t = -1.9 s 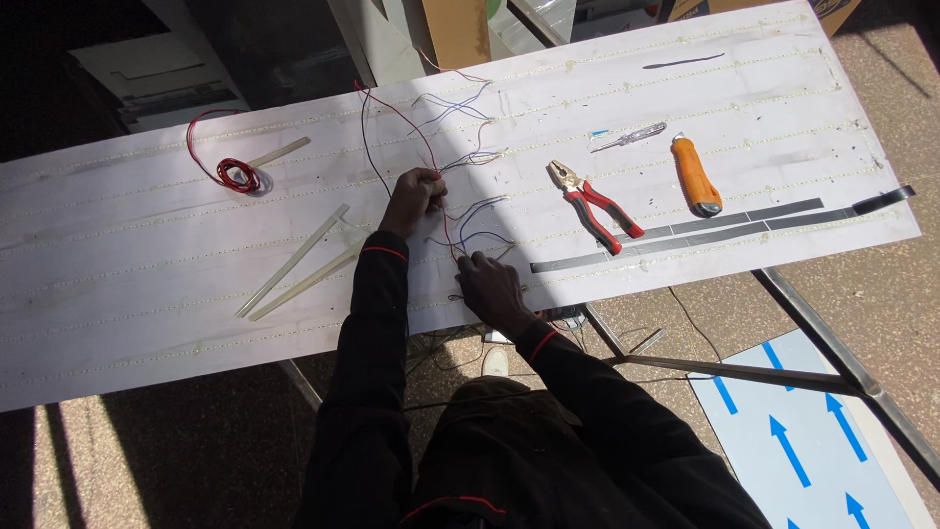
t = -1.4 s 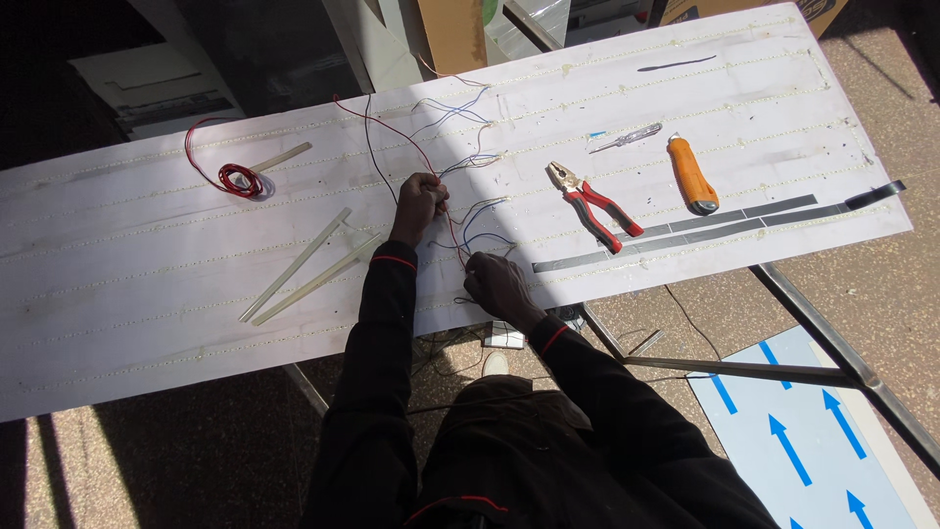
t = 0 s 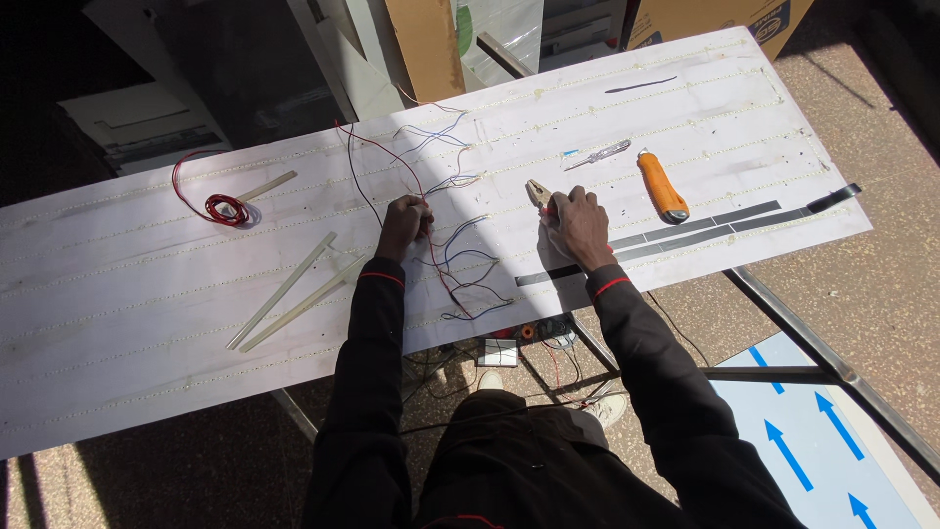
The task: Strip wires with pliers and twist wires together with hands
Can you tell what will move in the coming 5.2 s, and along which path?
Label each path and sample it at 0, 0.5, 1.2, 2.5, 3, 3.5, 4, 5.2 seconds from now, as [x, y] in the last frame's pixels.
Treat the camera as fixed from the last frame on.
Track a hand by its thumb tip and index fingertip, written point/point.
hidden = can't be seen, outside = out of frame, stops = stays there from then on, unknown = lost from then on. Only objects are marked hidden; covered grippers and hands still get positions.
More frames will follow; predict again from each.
red-handled pliers: [558, 217] [517, 221] [506, 221] [564, 199] [652, 176] [634, 195] [562, 190] [438, 255]
left hand: [432, 210]/[432, 207] [430, 208]/[428, 203] [435, 206]/[432, 201] [433, 208]/[433, 203] [434, 209]/[434, 205] [431, 210]/[432, 207] [428, 208]/[432, 191] [435, 191]/[435, 182]
right hand: [553, 221]/[555, 208] [507, 235]/[503, 209] [499, 245]/[493, 209] [559, 207]/[565, 182] [611, 194]/[644, 176] [624, 189]/[623, 186] [541, 208]/[544, 186] [439, 275]/[423, 253]

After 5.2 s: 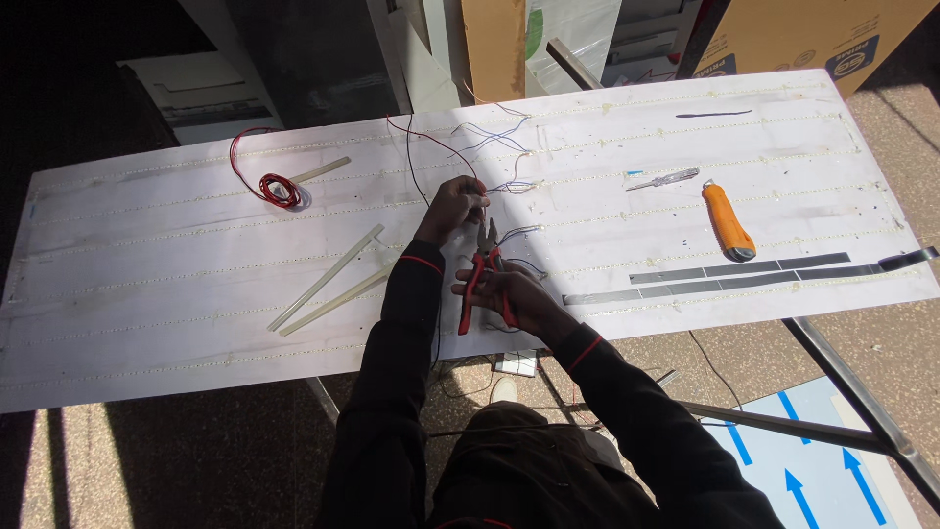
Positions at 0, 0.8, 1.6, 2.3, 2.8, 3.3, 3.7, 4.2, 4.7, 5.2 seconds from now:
red-handled pliers: [485, 267] [481, 258] [469, 244] [459, 224] [470, 240] [464, 244] [464, 240] [459, 234] [459, 238] [455, 253]
long thin red wire: [480, 190] [480, 190] [473, 195] [468, 179] [468, 186] [469, 193] [467, 175] [459, 173] [447, 178] [445, 166]
left hand: [487, 199]/[487, 191] [487, 205]/[486, 194] [480, 207]/[484, 201] [471, 191]/[475, 189] [474, 186]/[480, 185] [469, 192]/[481, 193] [458, 170]/[475, 170] [456, 171]/[470, 179] [444, 178]/[459, 186] [442, 167]/[458, 168]
right hand: [484, 288]/[468, 262] [471, 274]/[460, 249] [464, 252]/[455, 232] [445, 227]/[441, 217] [455, 234]/[452, 230] [450, 233]/[454, 231] [450, 228]/[456, 222] [445, 236]/[444, 226] [451, 235]/[443, 228] [432, 254]/[429, 230]

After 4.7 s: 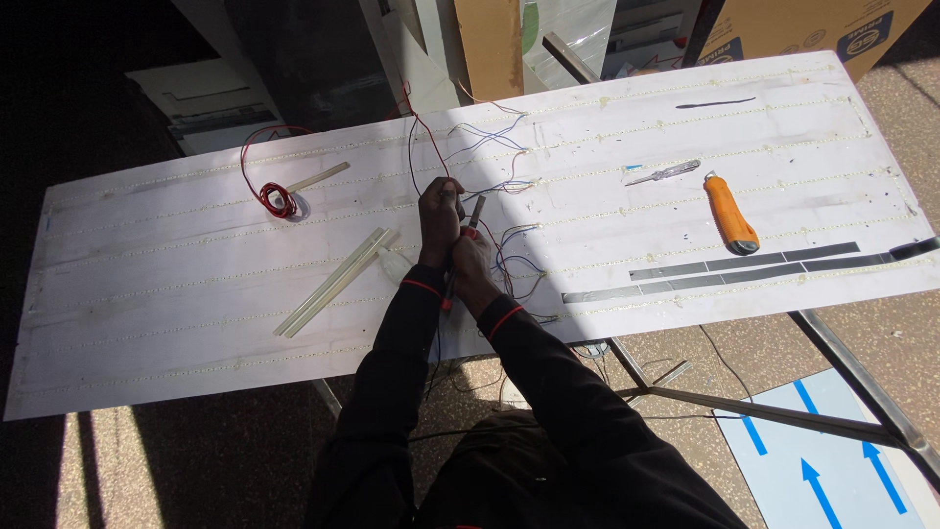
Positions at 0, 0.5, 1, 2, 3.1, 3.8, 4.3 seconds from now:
red-handled pliers: [466, 241] [461, 258] [539, 288] [616, 229] stops
long thin red wire: [451, 182] [448, 170] [493, 220] [458, 209] [463, 204] [475, 209] [478, 214]
left hand: [449, 182]/[463, 190] [446, 171]/[461, 172] [480, 213]/[492, 210] [463, 208]/[471, 207] [467, 209]/[470, 207] [476, 221]/[476, 210] [477, 221]/[455, 204]
right hand: [458, 237]/[449, 231] [438, 259]/[435, 234] [518, 282]/[509, 260] [507, 206]/[497, 193] [498, 209]/[486, 202] [491, 213]/[477, 207] [484, 214]/[478, 211]

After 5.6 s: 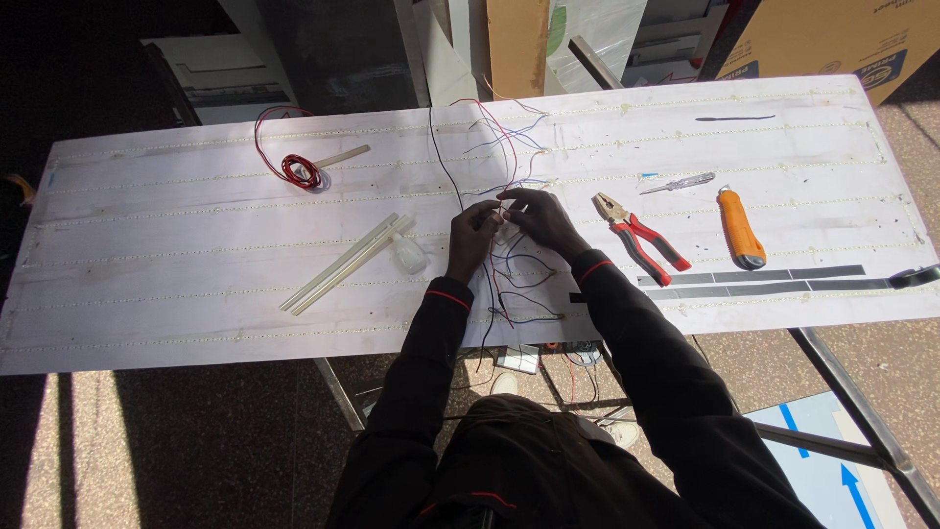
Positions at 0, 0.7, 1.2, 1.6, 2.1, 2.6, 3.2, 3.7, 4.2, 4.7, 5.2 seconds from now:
left hand: [497, 215]/[502, 203] [500, 210]/[497, 204] [498, 212]/[498, 208] [507, 216]/[507, 214] [494, 214]/[499, 208] [495, 214]/[498, 211] [501, 213]/[503, 213] [502, 211]/[503, 213] [506, 218]/[507, 220] [507, 219]/[509, 221] [512, 220]/[516, 217]
right hand: [500, 214]/[497, 196] [503, 208]/[503, 207] [518, 225]/[510, 218] [518, 205]/[505, 198] [506, 182]/[500, 175] [512, 215]/[505, 212] [504, 205]/[493, 198] [505, 207]/[497, 190] [522, 213]/[495, 200] [515, 207]/[514, 205] [518, 206]/[518, 207]

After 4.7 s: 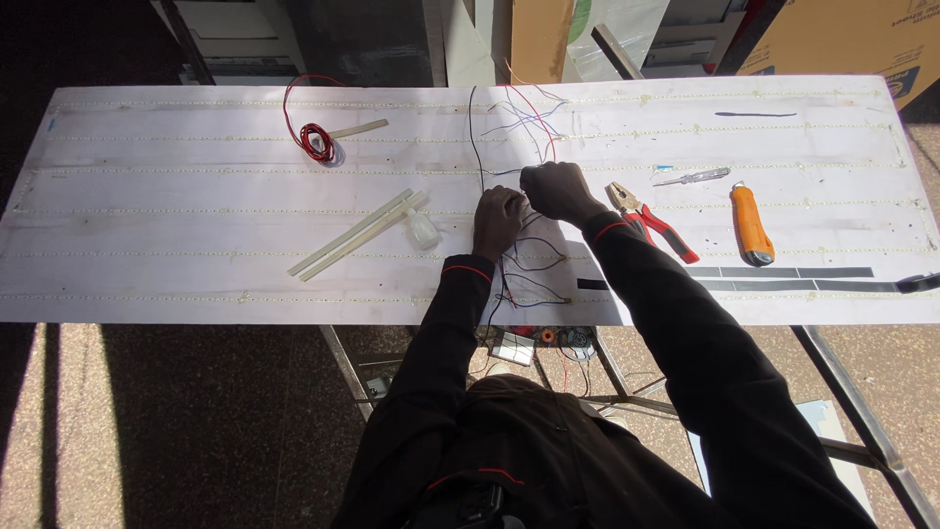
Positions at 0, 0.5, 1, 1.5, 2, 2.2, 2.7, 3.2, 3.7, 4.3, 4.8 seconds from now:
right hand: [530, 188]/[529, 186] [533, 187]/[533, 189] [545, 194]/[526, 192] [543, 190]/[532, 186] [541, 205]/[527, 187] [548, 202]/[526, 192] [530, 191]/[533, 189] [544, 194]/[530, 190] [541, 190]/[531, 186] [543, 200]/[530, 190] [532, 189]/[532, 185]

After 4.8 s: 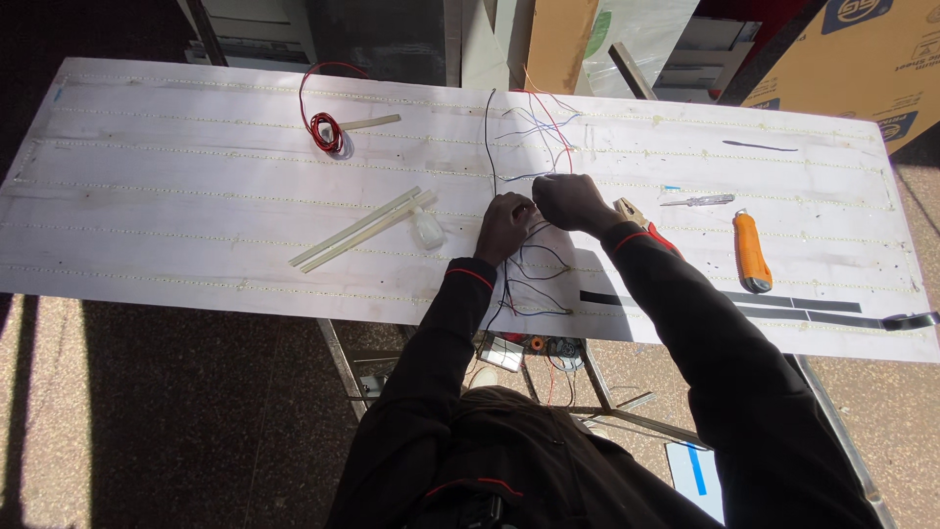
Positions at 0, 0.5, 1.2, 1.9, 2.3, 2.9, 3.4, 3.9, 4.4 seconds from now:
right hand: [541, 199]/[542, 196] [545, 193]/[540, 179] [542, 210]/[540, 214] [539, 205]/[535, 203] [535, 190]/[525, 177] [530, 211]/[528, 204] [539, 204]/[526, 200] [528, 205]/[530, 202] [557, 220]/[555, 207]

